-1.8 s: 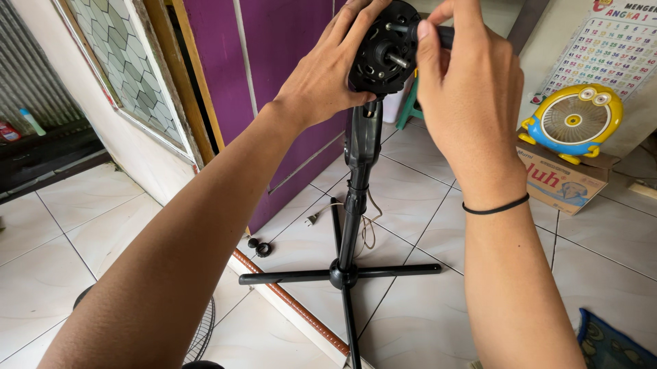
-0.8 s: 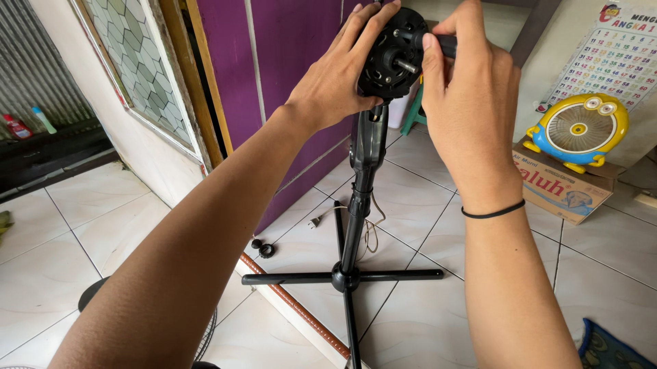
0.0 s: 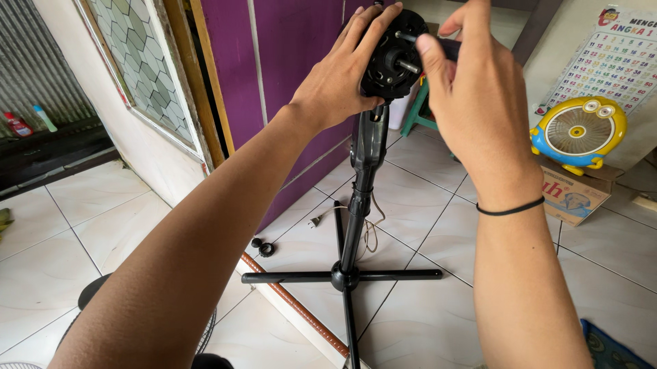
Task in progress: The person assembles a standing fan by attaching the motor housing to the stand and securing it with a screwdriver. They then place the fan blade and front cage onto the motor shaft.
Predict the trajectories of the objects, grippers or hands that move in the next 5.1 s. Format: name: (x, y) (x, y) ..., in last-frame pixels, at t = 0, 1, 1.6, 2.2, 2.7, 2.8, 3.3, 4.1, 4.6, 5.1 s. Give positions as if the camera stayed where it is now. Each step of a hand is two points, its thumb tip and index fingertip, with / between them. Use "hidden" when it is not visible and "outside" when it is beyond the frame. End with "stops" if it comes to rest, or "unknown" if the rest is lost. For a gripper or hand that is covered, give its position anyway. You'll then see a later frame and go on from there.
left hand: (376, 107)/(397, 5) (372, 106)/(390, 13) (374, 103)/(388, 8) (376, 102)/(382, 11) (375, 102)/(380, 9) (374, 103)/(381, 10) (374, 102)/(379, 13) (373, 104)/(374, 9) stops
right hand: (422, 44)/(450, 26) (419, 42)/(438, 27) (431, 43)/(448, 35) (425, 42)/(444, 33) (423, 44)/(438, 30) (422, 46)/(441, 31) (427, 46)/(439, 32) (424, 38)/(443, 29) (425, 43)/(440, 31) (418, 44)/(435, 32)

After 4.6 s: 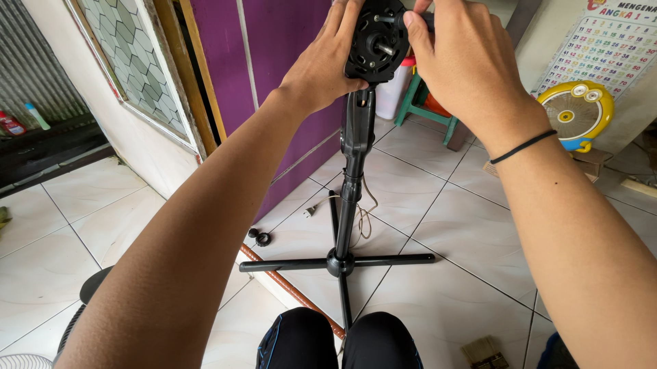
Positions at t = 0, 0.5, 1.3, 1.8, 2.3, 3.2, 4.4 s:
right hand: (407, 22)/(422, 9) (401, 24)/(417, 11) (409, 19)/(427, 18) (406, 18)/outside (407, 15)/(429, 9) (407, 23)/(422, 7) (407, 36)/(405, 20)

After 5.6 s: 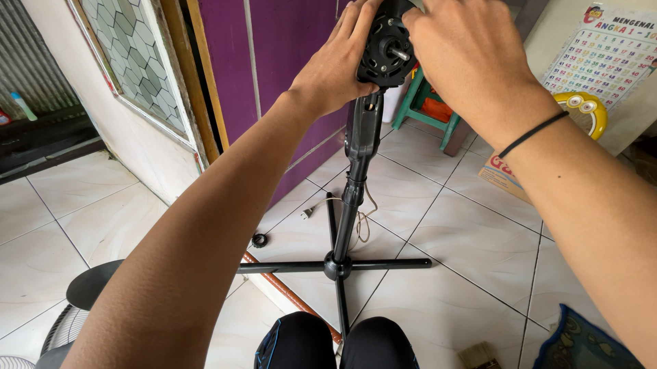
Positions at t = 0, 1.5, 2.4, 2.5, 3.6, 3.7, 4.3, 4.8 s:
black-handled screwdriver: (402, 23) (414, 28) (416, 28) (418, 26) (417, 28) (415, 28) stops
right hand: (426, 39)/(418, 21) (420, 39)/(421, 23) (411, 34)/(416, 25) (412, 37)/(416, 27) (418, 41)/(418, 30) stops

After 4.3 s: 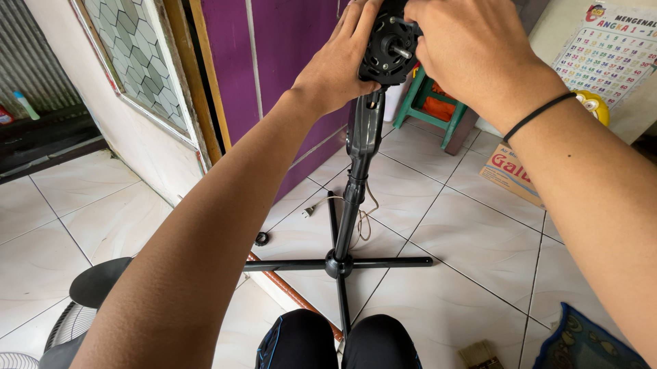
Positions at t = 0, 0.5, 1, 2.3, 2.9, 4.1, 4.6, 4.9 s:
black-handled screwdriver: (410, 24) (414, 24) (411, 21) (407, 21) (421, 22) hidden (438, 29) (440, 57)
left hand: (373, 88)/outside (374, 87)/outside (374, 88)/outside (375, 86)/outside (376, 86)/outside (380, 88)/(389, 9) (380, 93)/(365, 1) (369, 116)/(344, 43)

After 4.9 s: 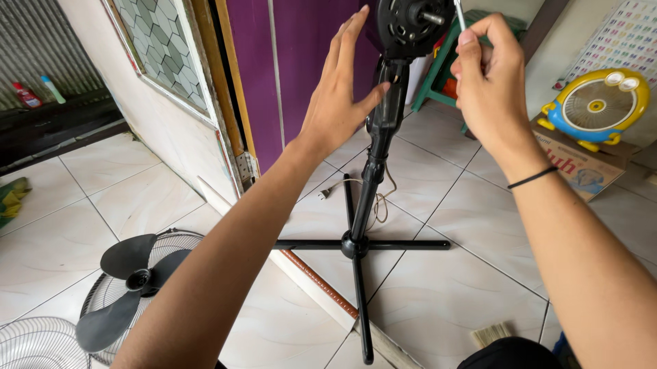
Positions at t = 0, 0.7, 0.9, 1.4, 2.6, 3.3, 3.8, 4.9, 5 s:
black-handled screwdriver: (463, 27) (400, 160) (381, 173) (338, 190) (281, 213) (263, 189) (265, 188) (274, 197) (275, 197)
left hand: (385, 91)/(362, 12) (353, 169)/(337, 133) (342, 180)/(329, 151) (306, 189)/(298, 170) (255, 210)/(257, 208) (242, 203)/(245, 202) (241, 203)/(245, 202) (260, 202)/(259, 196) (263, 201)/(263, 196)
right hand: (463, 37)/(465, 52) (397, 163)/(398, 132) (377, 179)/(378, 152) (334, 194)/(332, 171) (277, 214)/(272, 205) (253, 191)/(258, 183) (255, 190)/(261, 182) (264, 198)/(269, 191) (265, 197)/(270, 191)

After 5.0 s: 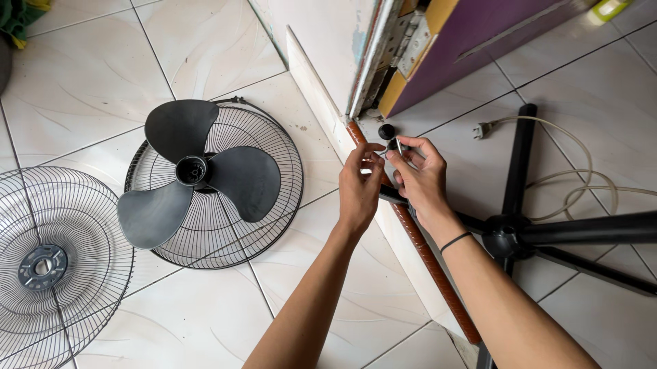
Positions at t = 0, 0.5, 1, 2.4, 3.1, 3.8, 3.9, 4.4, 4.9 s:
black-handled screwdriver: (402, 158) (445, 204) (523, 253) outside outside outside outside outside outside
small metal screw: (383, 154) (427, 183) (486, 209) outside outside outside outside outside outside
left hand: (383, 161)/(384, 151) (427, 193)/(427, 184) (473, 201)/(480, 199) outside outside outside outside outside outside
right hand: (387, 155)/(395, 142) (429, 186)/(435, 168) (512, 246)/(501, 219) outside outside outside outside outside outside

